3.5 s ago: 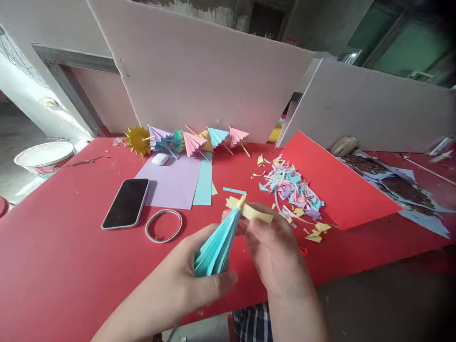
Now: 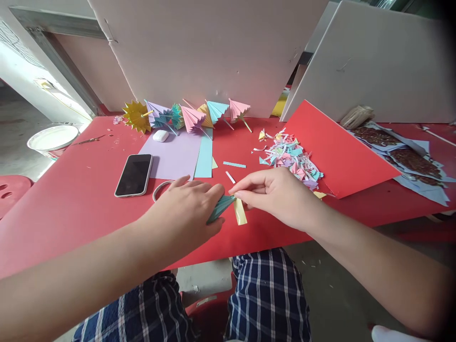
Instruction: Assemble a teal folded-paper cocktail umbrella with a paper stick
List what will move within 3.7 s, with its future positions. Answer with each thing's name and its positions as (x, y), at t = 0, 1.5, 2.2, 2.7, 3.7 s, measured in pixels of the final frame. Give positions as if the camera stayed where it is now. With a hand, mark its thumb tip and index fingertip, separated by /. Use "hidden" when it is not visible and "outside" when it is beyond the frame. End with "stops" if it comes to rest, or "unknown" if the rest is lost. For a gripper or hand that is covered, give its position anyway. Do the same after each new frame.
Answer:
teal folded-paper umbrella: (219, 208) (171, 255) (170, 257) (176, 262) (172, 265)
yellow paper strip: (240, 211) (242, 235) (250, 251) (253, 248) (251, 247)
left hand: (219, 212)/(214, 209) (228, 233)/(204, 243) (240, 225)/(219, 258) (244, 231)/(228, 261) (244, 226)/(232, 259)
right hand: (236, 193)/(229, 195) (254, 216)/(232, 221) (252, 242)/(239, 230) (252, 226)/(243, 221) (263, 235)/(241, 234)

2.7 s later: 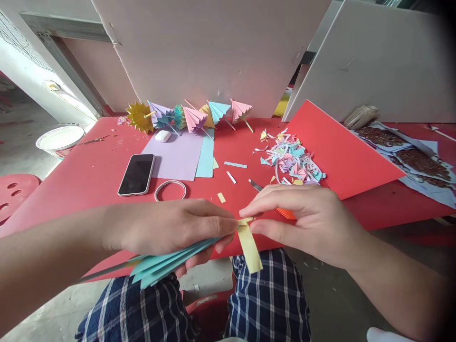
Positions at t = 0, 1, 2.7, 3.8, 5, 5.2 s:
teal folded-paper umbrella: (175, 258) (170, 261) (233, 226) hidden (182, 269) (186, 271)
yellow paper strip: (249, 246) (248, 245) (241, 213) (239, 219) (233, 211) (236, 213)
left hand: (241, 229)/(226, 259) (241, 225)/(229, 257) (222, 244)/(224, 244) (229, 241)/(213, 257) (221, 216)/(214, 251) (221, 216)/(220, 252)
right hand: (249, 225)/(240, 220) (259, 234)/(239, 233) (244, 216)/(238, 217) (238, 203)/(242, 221) (236, 212)/(235, 216) (238, 213)/(235, 218)

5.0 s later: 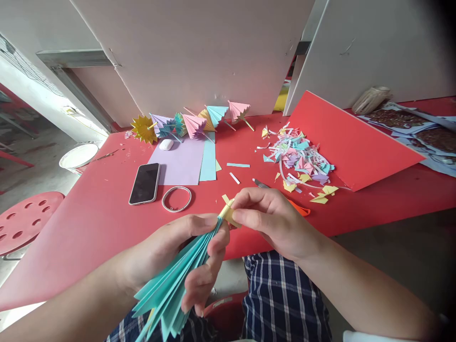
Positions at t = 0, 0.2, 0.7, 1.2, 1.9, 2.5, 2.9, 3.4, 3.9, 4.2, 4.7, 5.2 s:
teal folded-paper umbrella: (182, 271) (185, 272) (194, 275) (190, 281) (187, 302) (182, 314) (232, 227) (232, 222) (203, 255) (178, 284) (186, 276) (181, 277)
yellow paper strip: (229, 213) (231, 214) (236, 214) (240, 229) (235, 218) (237, 217) (235, 213) (232, 210) (232, 213) (233, 222) (232, 219) (230, 222)
left hand: (217, 218)/(212, 253) (218, 219)/(218, 254) (226, 211)/(218, 247) (231, 224)/(214, 264) (231, 226)/(218, 261) (232, 234)/(217, 258) (229, 237)/(214, 258) (222, 232)/(210, 248) (221, 230)/(210, 244) (229, 230)/(213, 261) (230, 224)/(213, 260) (226, 227)/(217, 258)
right hand: (231, 214)/(231, 217) (233, 214)/(231, 219) (242, 203)/(240, 223) (244, 217)/(230, 218) (242, 215)/(238, 220) (238, 219)/(237, 224) (235, 216)/(227, 208) (232, 211)/(229, 216) (234, 208)/(225, 193) (238, 228)/(225, 204) (233, 220)/(225, 202) (241, 217)/(227, 217)

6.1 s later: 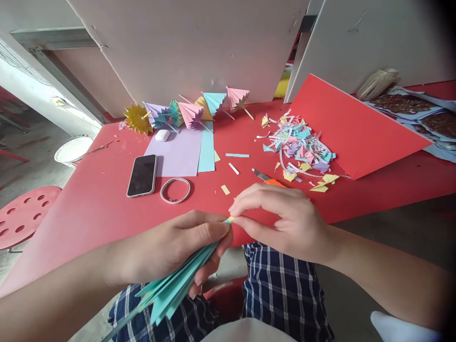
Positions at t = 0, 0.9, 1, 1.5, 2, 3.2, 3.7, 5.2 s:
teal folded-paper umbrella: (182, 277) (170, 271) (170, 270) (164, 267) (209, 196) (205, 236) (201, 230) (205, 230)
left hand: (232, 222)/(217, 258) (228, 224)/(213, 233) (227, 222)/(212, 234) (232, 224)/(221, 244) (163, 216)/(174, 189) (164, 244)/(148, 269) (163, 240)/(163, 251) (228, 224)/(217, 232)
right hand: (237, 216)/(234, 220) (236, 214)/(228, 214) (236, 217)/(226, 211) (239, 216)/(230, 222) (256, 184)/(253, 181) (270, 216)/(260, 214) (256, 217)/(250, 212) (235, 216)/(228, 215)

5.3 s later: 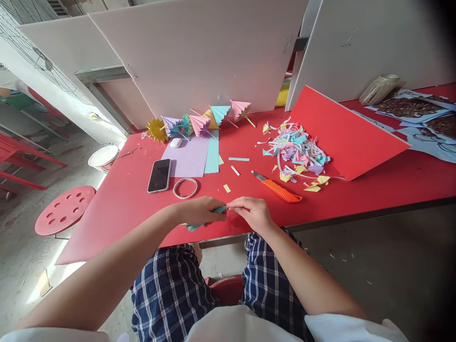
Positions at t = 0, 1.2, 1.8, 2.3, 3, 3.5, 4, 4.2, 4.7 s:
teal folded-paper umbrella: (205, 219) (196, 203) stops
orange utility knife: (279, 189) (279, 189) (279, 189) (271, 184) (242, 208) (238, 204) stops
left hand: (226, 216)/(216, 222) (219, 205)/(225, 207) (223, 204)/(228, 205) (225, 202)/(227, 207) stops
right hand: (232, 207)/(226, 208) (229, 204)/(227, 208) (231, 203)/(230, 207) (264, 186)/(264, 180) (243, 217)/(241, 200) (244, 222)/(238, 203) (241, 222)/(236, 202) stops

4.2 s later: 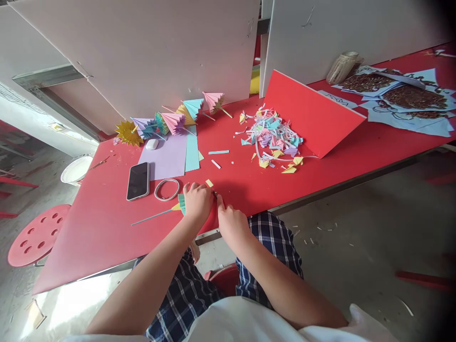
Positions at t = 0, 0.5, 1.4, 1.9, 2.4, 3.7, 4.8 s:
teal folded-paper umbrella: (182, 203) (182, 203) (182, 203) (182, 203) (180, 202) (160, 187) (154, 190)
orange utility knife: (216, 196) (216, 196) (217, 196) (216, 196) (218, 199) (250, 172) (250, 172)
left hand: (210, 194)/(212, 200) (210, 194)/(212, 201) (210, 194)/(211, 201) (209, 194)/(211, 201) (209, 193)/(210, 199) (94, 159)/(109, 155) (101, 157)/(124, 155)
right hand: (226, 214)/(219, 196) (225, 216)/(218, 198) (228, 212)/(222, 195) (226, 215)/(219, 197) (232, 219)/(224, 200) (185, 198)/(189, 209) (170, 206)/(178, 214)

